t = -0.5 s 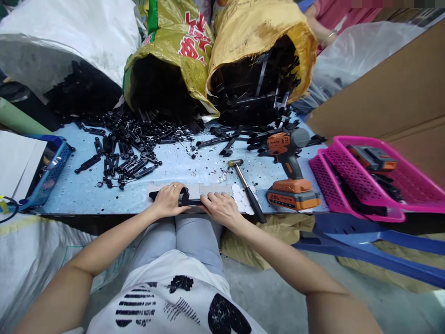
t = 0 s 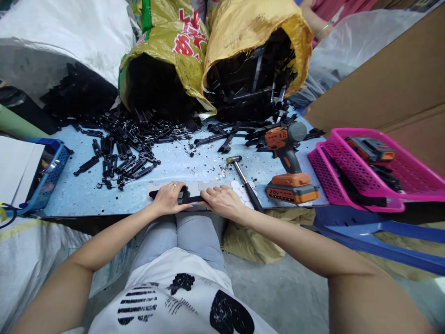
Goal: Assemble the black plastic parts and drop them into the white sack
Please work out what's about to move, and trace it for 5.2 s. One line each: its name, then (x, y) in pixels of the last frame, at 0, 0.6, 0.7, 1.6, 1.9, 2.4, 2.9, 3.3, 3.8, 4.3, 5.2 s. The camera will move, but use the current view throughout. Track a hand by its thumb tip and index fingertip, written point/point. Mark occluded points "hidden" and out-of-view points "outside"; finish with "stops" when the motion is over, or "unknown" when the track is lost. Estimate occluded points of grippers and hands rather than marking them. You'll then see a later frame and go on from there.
black plastic channel body: (177, 195) (177, 193) (176, 193) (179, 188) (179, 188) (179, 187) (179, 188) (185, 189) (187, 190) (188, 190) (214, 186)
short black plastic link: (157, 194) (157, 192) (157, 193) (170, 199) (170, 199) (170, 199) (170, 199) hidden hidden hidden hidden
left hand: (192, 205)/(187, 186) (192, 204)/(186, 186) (191, 202)/(185, 186) (189, 159)/(189, 158) (156, 179)/(157, 177) (161, 189)/(166, 184) (161, 189)/(166, 184) (189, 204)/(188, 185) (192, 199)/(188, 187) (188, 202)/(187, 184) (212, 200)/(210, 176)
right hand: (200, 202)/(206, 197) (198, 200)/(204, 195) (198, 198)/(203, 192) (193, 140)/(193, 136) (190, 144)/(187, 141) (194, 184)/(194, 183) (197, 186)/(192, 185) (197, 194)/(191, 188) (198, 199)/(191, 188) (202, 198)/(202, 187) (206, 161)/(202, 156)

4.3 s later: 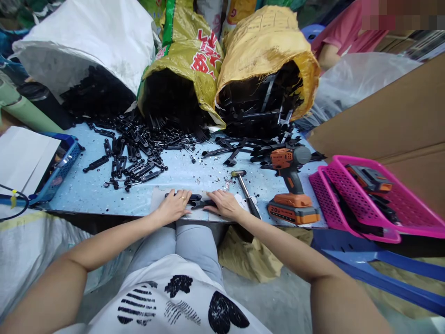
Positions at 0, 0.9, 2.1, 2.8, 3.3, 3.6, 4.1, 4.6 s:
black plastic channel body: (192, 198) (220, 198) (165, 162) stops
black plastic channel body: hidden hidden (200, 178) (188, 190) (183, 191) (180, 189) (184, 204) (180, 197)
short black plastic link: hidden hidden (168, 189) (172, 190) hidden hidden hidden (159, 198)
left hand: (192, 210)/(192, 192) (217, 211)/(216, 187) (167, 189)/(170, 188) (175, 190)/(178, 180) (175, 189)/(180, 178) (172, 187)/(174, 178) (179, 203)/(189, 200) (174, 199)/(183, 191)
right hand: (205, 207)/(206, 197) (213, 172)/(210, 167) (201, 177)/(211, 170) (186, 192)/(182, 178) unknown

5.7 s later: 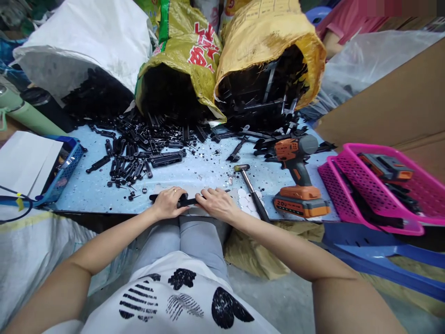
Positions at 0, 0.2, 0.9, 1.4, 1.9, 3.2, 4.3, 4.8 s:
black plastic channel body: (178, 199) (178, 197) (181, 197) (181, 197) (182, 197) (187, 199) (196, 273) (180, 187)
short black plastic link: (157, 198) (157, 197) (173, 206) (173, 206) (173, 206) (178, 209) hidden hidden
long black plastic arm: (202, 200) (202, 199) (212, 201) (212, 201) (212, 201) (206, 203) (220, 270) hidden
left hand: (189, 207)/(185, 195) (192, 208)/(188, 195) (139, 200)/(140, 196) (156, 194)/(160, 199) (167, 196)/(169, 193) (179, 202)/(182, 194) (175, 251)/(185, 249) (185, 202)/(184, 182)
right hand: (196, 204)/(198, 199) (196, 204)/(200, 199) (214, 151)/(212, 148) (212, 167)/(209, 164) (208, 178)/(206, 178) (197, 198)/(195, 198) (220, 270)/(213, 255) (168, 165)/(167, 158)

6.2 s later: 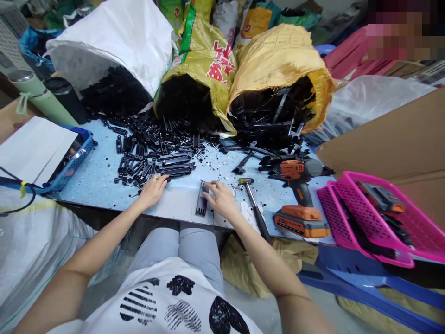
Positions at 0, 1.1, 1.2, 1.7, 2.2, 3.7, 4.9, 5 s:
black plastic channel body: (202, 199) (191, 193) (193, 200) (184, 197) (186, 201) stops
short black plastic link: (161, 178) (181, 192) (180, 191) (174, 196) (168, 200) (176, 211) stops
long black plastic arm: hidden hidden hidden (228, 163) (214, 210) stops
left hand: (166, 182)/(168, 176) (182, 194)/(187, 184) (179, 196)/(183, 183) (179, 200)/(185, 194) (200, 211)/(198, 197) (205, 158)/(207, 160) (172, 194)/(173, 190) (172, 194)/(174, 191)
right hand: (204, 196)/(202, 187) (187, 199)/(186, 182) (195, 190)/(192, 177) (236, 168)/(229, 165) (204, 216)/(208, 212) (217, 199)/(216, 195) (209, 180)/(211, 178) (210, 179)/(211, 177)

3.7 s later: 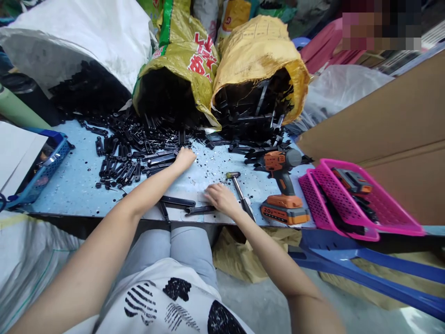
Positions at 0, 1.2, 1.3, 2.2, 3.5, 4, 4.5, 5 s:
left hand: (192, 155)/(194, 156) (158, 194)/(160, 191) (158, 195)/(160, 191) (160, 200)/(167, 195) (160, 200)/(166, 194) (161, 201)/(167, 193) (161, 200)/(167, 194) (175, 211)/(179, 198)
right hand: (205, 195)/(205, 191) (197, 177)/(199, 174) (198, 175)/(199, 173) (201, 180)/(203, 179) (204, 173)/(205, 171) (201, 181)/(202, 180) (196, 203)/(195, 203) (194, 213)/(190, 202)

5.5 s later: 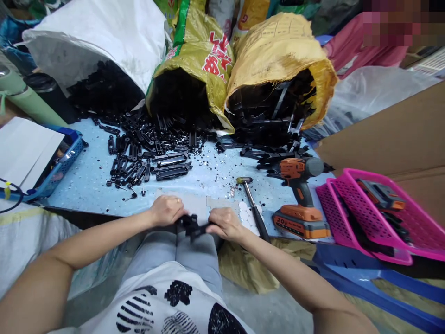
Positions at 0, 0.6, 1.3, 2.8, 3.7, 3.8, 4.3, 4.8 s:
black plastic channel body: (172, 173) (172, 173) (170, 164) (173, 163) stops
black plastic channel body: (191, 224) (190, 240) (181, 195) (168, 175) stops
short black plastic link: hidden hidden hidden hidden hidden (116, 143) (134, 168) (155, 192)
left hand: (189, 214)/(180, 216) (179, 254)/(188, 216) (180, 204)/(185, 191) (116, 146)/(108, 142) (119, 145)/(115, 142) (118, 142)/(113, 140) (142, 166)/(131, 167) (156, 192)/(154, 194)
right hand: (207, 233)/(212, 230) (175, 201)/(166, 189) (166, 167)/(174, 148) unknown

